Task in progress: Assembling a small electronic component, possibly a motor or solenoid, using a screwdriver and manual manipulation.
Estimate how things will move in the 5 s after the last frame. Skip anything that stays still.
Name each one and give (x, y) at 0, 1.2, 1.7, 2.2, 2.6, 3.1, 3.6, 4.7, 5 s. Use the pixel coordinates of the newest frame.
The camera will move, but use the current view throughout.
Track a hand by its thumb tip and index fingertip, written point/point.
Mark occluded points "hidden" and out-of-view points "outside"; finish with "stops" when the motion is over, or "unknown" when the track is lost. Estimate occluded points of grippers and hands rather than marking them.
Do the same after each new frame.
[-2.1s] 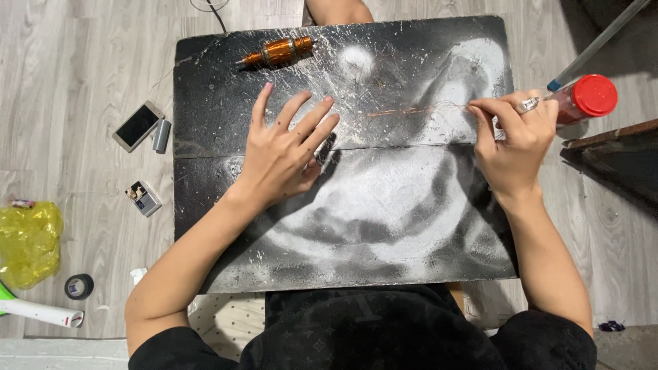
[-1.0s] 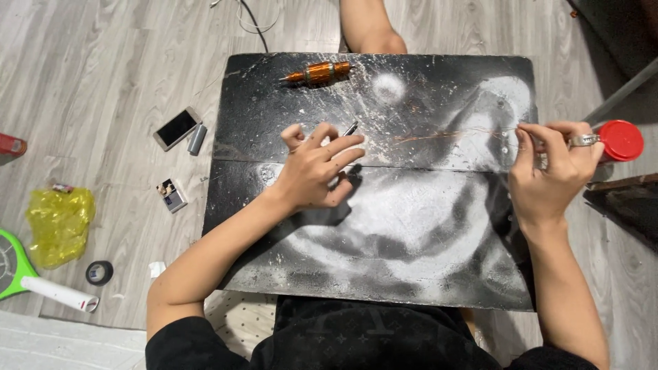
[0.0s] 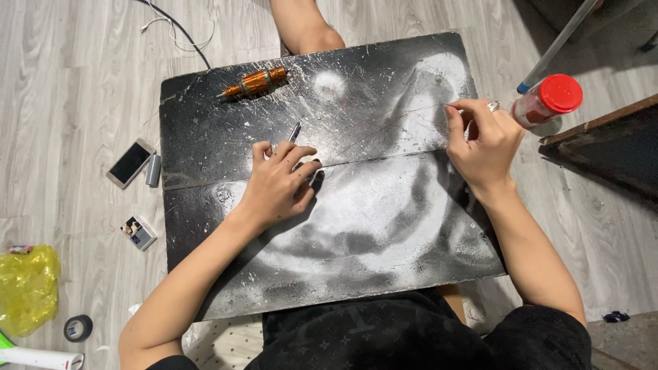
yellow and red screwdriver: (282, 157) (283, 157) (285, 157) (283, 157) (285, 156) (284, 160) (285, 162) (284, 168) (261, 181)
thin copper wire strands: (419, 111) (414, 118) (412, 118) (413, 118) (422, 120) (436, 133) (446, 151) (443, 145) (425, 134)
left hand: (306, 180)/(318, 165) (305, 179)/(315, 169) (306, 180)/(316, 170) (306, 179)/(316, 169) (300, 169)/(313, 157) (289, 160)/(301, 129) (313, 194)/(309, 188) (323, 203)/(326, 194) (259, 89)/(263, 68)
right hand: (450, 103)/(453, 107) (440, 111)/(452, 107) (437, 114)/(450, 99) (436, 114)/(450, 96) (447, 112)/(457, 89) (459, 125)/(451, 90) (462, 144)/(456, 150) (444, 133)/(449, 137) (420, 131)/(420, 121)

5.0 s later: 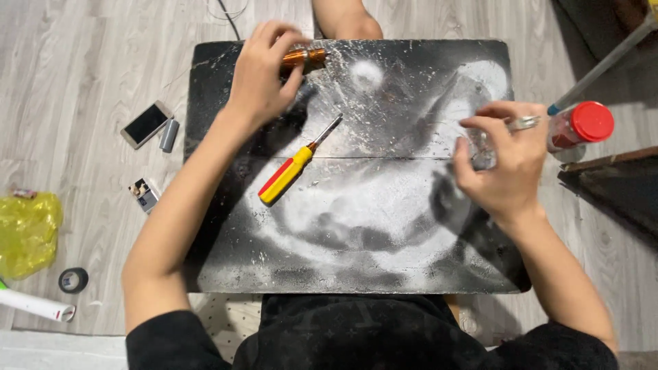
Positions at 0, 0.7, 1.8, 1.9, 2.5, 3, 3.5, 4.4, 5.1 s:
copper-wound motor armature: (291, 61) (292, 41) (317, 49) (316, 42) (315, 48) (328, 99) (317, 59) (311, 64) (297, 64)
thin copper wire strands: (465, 139) (475, 134) (475, 126) (474, 125) (477, 127) (477, 128) (475, 127) (479, 138) (476, 131)
left hand: (299, 67)/(308, 46) (305, 45)/(307, 9) (332, 44)/(333, 26) (334, 46)/(330, 13) (339, 54)/(338, 30) (336, 132)/(347, 60) (329, 76)/(334, 40) (330, 87)/(323, 45) (312, 70)/(324, 55)
right hand: (460, 134)/(462, 124) (341, 57)/(334, 38) (356, 65)/(355, 37) (356, 67)/(355, 53) (353, 78)/(351, 75) (356, 76)/(356, 73) (350, 78)/(347, 77) (349, 96)/(338, 91) (355, 85)/(351, 84)

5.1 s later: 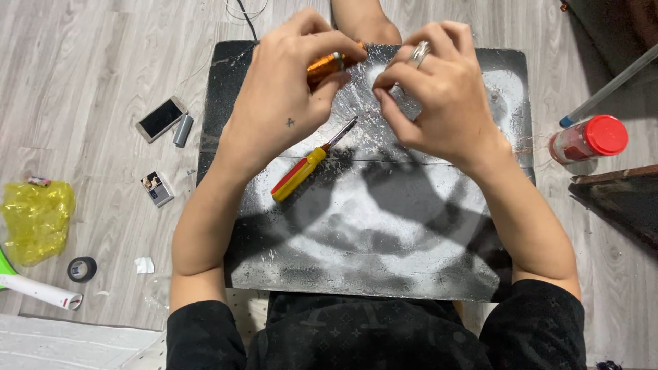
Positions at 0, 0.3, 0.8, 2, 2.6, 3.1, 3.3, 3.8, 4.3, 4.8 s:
copper-wound motor armature: (331, 65) (337, 43) (322, 36) (278, 16) (283, 22) (291, 26) (295, 29) (300, 28) (314, 36) (323, 43)
thin copper wire strands: (504, 142) (450, 102) (395, 81) (404, 81) (401, 72) (403, 62) (396, 63) (404, 70) (410, 70) (402, 85)
left hand: (343, 72)/(358, 58) (344, 58)/(355, 48) (351, 45)/(346, 40) (314, 12)/outside (323, 17)/(319, 5) (333, 34)/(326, 20) (339, 37)/(333, 25) (345, 39)/(334, 29) (360, 58)/(348, 44) (371, 69)/(357, 55)
right hand: (382, 89)/(379, 87) (389, 76)/(395, 60) (387, 79)/(394, 54) (403, 96)/(430, 33) (402, 78)/(409, 67) (421, 63)/(420, 53) (424, 70)/(415, 52) (448, 62)/(426, 38) (461, 74)/(441, 35) (406, 81)/(397, 53)

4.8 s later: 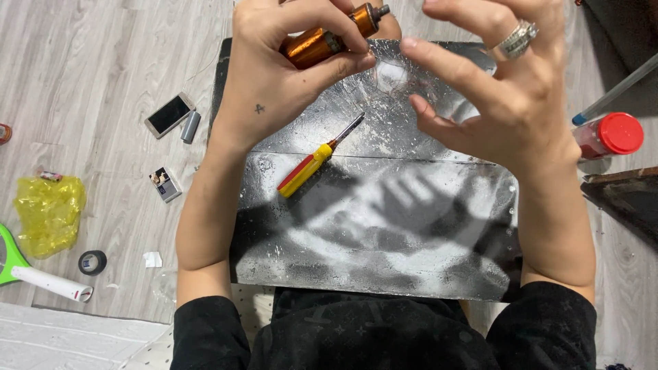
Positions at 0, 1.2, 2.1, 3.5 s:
copper-wound motor armature: (329, 39) (330, 45) (306, 24) (275, 20)
thin copper wire strands: (409, 82) (408, 88) (411, 94) (443, 82)
left hand: (378, 66)/(363, 51) (375, 74)/(359, 63) (354, 38)/(343, 27) (323, 26)/(312, 14)
right hand: (413, 77)/(405, 49) (414, 72)/(408, 75) (427, 89)/(419, 98) (486, 57)/(491, 22)

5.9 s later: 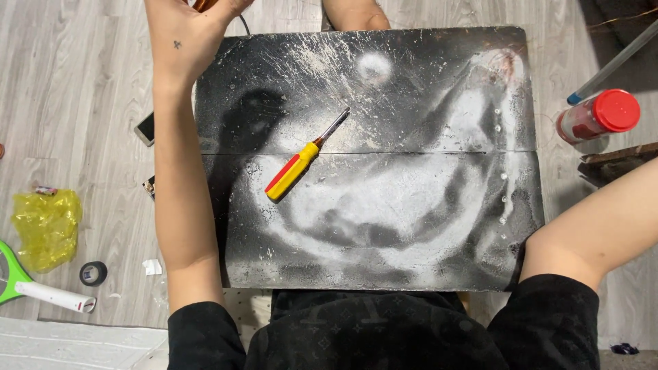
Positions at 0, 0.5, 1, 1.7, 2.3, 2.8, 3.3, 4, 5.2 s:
copper-wound motor armature: (204, 4) (213, 9) (199, 10) outside (248, 79) (256, 78) (268, 86) (277, 78) (273, 90)
thin copper wire strands: (499, 67) (453, 123) (466, 150) (466, 95) (472, 87) (498, 144) (469, 166) (442, 137) (473, 145)
left hand: outside outside/(240, 15) outside/(229, 8) outside/(203, 10) (265, 78)/(259, 77) (273, 82)/(269, 88) (284, 85)/(283, 90) (293, 75)/(293, 81) outside

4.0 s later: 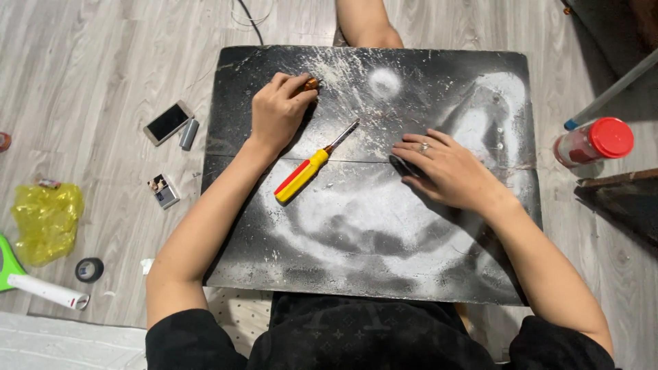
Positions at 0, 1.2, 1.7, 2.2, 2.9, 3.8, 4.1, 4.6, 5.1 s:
thin copper wire strands: (452, 152) (481, 161) stops
left hand: (314, 87)/(313, 93) (333, 15)/(331, 17) (369, 48)/(348, 44) (384, 46)/(361, 33) (373, 51)/(356, 43) (382, 47)/(350, 41) (385, 46)/(351, 41) (380, 46)/(349, 44) (352, 32)/(341, 31)
right hand: (403, 175)/(396, 148) (407, 171)/(397, 154) (406, 172)/(400, 155) (404, 172)/(400, 159) stops

